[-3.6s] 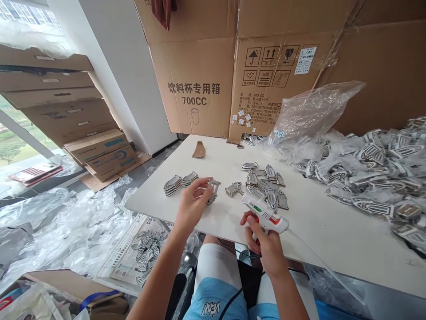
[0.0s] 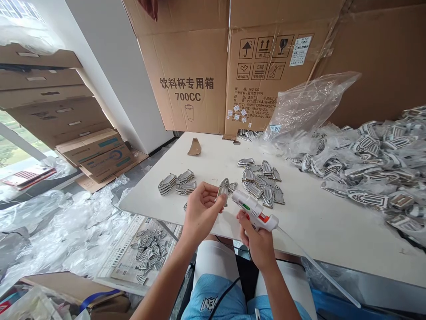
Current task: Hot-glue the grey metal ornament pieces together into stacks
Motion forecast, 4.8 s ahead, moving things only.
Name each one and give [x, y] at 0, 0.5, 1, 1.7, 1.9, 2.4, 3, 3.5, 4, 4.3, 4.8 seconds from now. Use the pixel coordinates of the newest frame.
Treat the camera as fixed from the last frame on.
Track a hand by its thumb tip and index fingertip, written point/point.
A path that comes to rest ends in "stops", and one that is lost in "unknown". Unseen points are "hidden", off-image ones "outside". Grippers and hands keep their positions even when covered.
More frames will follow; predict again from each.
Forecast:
grey metal ornament piece: [224, 190] [221, 190] [212, 185] [208, 191] [212, 192] [216, 198] [216, 197] [212, 192] [186, 188] [184, 184] [196, 198]
left hand: [228, 193]/[220, 195] [220, 193]/[220, 198] [219, 189]/[213, 183] [215, 189]/[208, 183] [217, 189]/[212, 182] [222, 193]/[219, 186] [220, 193]/[217, 185] [217, 191]/[218, 183] [194, 182]/[196, 178] [191, 186]/[190, 176] [200, 201]/[201, 191]
right hand: [239, 212]/[237, 220] [239, 213]/[237, 217] [245, 214]/[240, 222] [240, 216]/[237, 224] [238, 217]/[235, 223] [237, 217]/[235, 224] [234, 216]/[234, 223] [235, 217]/[233, 217] [244, 212]/[242, 216] [245, 211]/[242, 214] [244, 212]/[242, 213]

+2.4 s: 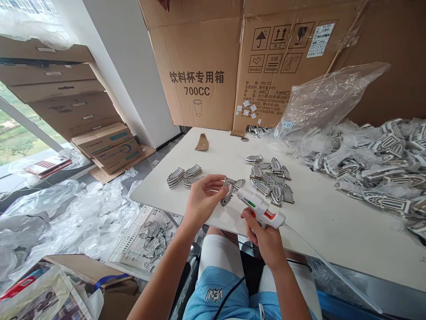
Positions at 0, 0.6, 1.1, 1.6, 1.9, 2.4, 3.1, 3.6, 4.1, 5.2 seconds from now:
white hot glue gun: [260, 207] [258, 208] [257, 207] [269, 205] [269, 205] [269, 205] [276, 204] [279, 203] [279, 204] [267, 207]
grey metal ornament piece: [228, 191] [227, 190] [224, 184] [197, 180] [195, 176] [206, 190] [208, 190] [204, 195] stops
grey metal ornament piece: [239, 184] [239, 184] [239, 184] [239, 184] [239, 184] [239, 184] [239, 184] [240, 184] [240, 197] [235, 186]
left hand: [231, 187]/[228, 180] [229, 187]/[226, 179] [226, 185]/[227, 177] [203, 176]/[205, 172] [200, 180]/[198, 169] [208, 194]/[208, 185] [212, 192]/[213, 185] [242, 204]/[247, 194] [237, 205]/[241, 200] [241, 189]/[236, 188]
right hand: [245, 211]/[242, 219] [242, 211]/[241, 218] [243, 211]/[240, 212] [253, 208]/[250, 212] [254, 207]/[250, 210] [253, 207]/[250, 208] [258, 203]/[255, 210] [261, 203]/[258, 212] [260, 203]/[258, 212] [251, 210]/[246, 216]

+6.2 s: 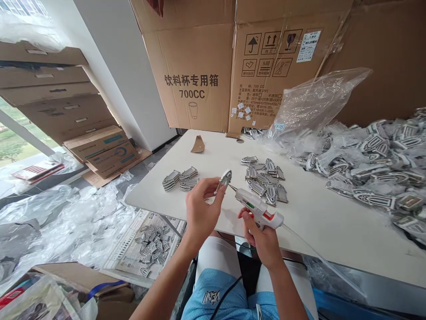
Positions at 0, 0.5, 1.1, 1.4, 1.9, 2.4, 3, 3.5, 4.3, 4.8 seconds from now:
white hot glue gun: [259, 208] [261, 210] [259, 211] [260, 210] [260, 209] [257, 207] [278, 204] [294, 208] [290, 203] [272, 201]
grey metal ornament piece: [224, 182] [210, 182] [224, 188] [225, 191] [225, 194] [223, 187] [221, 185] [235, 187] hidden hidden
grey metal ornament piece: hidden hidden hidden hidden hidden hidden hidden [259, 186] [246, 188] [234, 194]
left hand: [224, 188]/[225, 183] [221, 182]/[217, 179] [229, 186]/[224, 182] [231, 187]/[226, 184] [231, 188]/[225, 186] [228, 188]/[226, 186] [224, 185]/[224, 181] [236, 186]/[242, 181] [251, 194]/[248, 190] [236, 198]/[230, 200]
right hand: [245, 212]/[241, 217] [245, 214]/[240, 219] [244, 215]/[239, 221] [244, 214]/[240, 220] [244, 212]/[241, 220] [243, 210]/[240, 216] [259, 207]/[256, 209] [278, 204]/[274, 206] [273, 201]/[270, 205] [257, 203]/[254, 206]

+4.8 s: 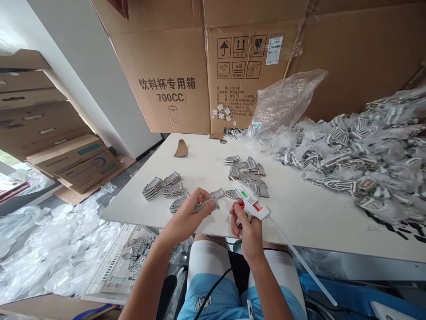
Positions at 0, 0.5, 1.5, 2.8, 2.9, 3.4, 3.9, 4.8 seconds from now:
white hot glue gun: [250, 200] [241, 206] [238, 209] [236, 208] [237, 208] [242, 207] [241, 209] [234, 210]
grey metal ornament piece: [211, 198] [201, 190] [205, 192] [200, 191] [199, 189] [192, 190] [199, 189] [201, 193]
left hand: [215, 202]/[211, 204] [208, 191]/[206, 187] [210, 192]/[205, 188] [204, 191]/[207, 186] [203, 189]/[204, 183] [202, 188]/[198, 182] [202, 189]/[196, 186] [205, 193]/[202, 186]
right hand: [236, 204]/[235, 207] [228, 212]/[225, 219] [224, 212]/[222, 220] [223, 212]/[223, 214] [223, 213]/[222, 216] [227, 214]/[225, 221] [226, 215]/[223, 225] [222, 215]/[221, 218]

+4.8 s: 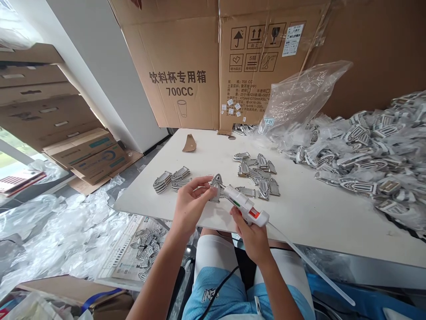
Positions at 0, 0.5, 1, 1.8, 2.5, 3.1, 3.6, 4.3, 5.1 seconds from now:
white hot glue gun: [246, 205] [243, 204] [248, 202] [256, 199] [256, 200] [255, 199] [253, 200] [270, 198] [296, 201]
grey metal ornament piece: [215, 187] [215, 183] [211, 180] [198, 176] [178, 171] [183, 185] [191, 192] stops
grey metal ornament piece: [246, 191] [246, 191] [246, 191] [246, 191] [246, 191] [246, 191] [246, 191] [246, 191] [247, 206]
left hand: [218, 187]/[214, 180] [217, 187]/[214, 178] [212, 183]/[209, 175] [202, 178]/[197, 177] [182, 173]/[177, 171] [192, 189]/[182, 182] [197, 196]/[191, 190] [196, 197]/[191, 192] [247, 211]/[255, 202]

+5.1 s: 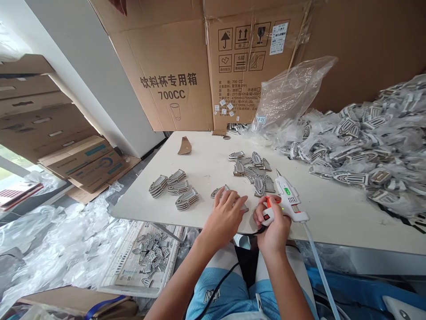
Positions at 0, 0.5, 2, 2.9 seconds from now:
white hot glue gun: [289, 198] [284, 197] [250, 205] [250, 204]
grey metal ornament piece: [242, 205] [238, 214] [215, 185] [215, 185]
left hand: [243, 211]/[250, 201] [234, 215]/[242, 214] [220, 187]/[213, 187] [216, 189]/[216, 187]
right hand: [270, 196]/[266, 203] [267, 195]/[262, 204] [237, 209]/[234, 214] [236, 206]/[237, 213]

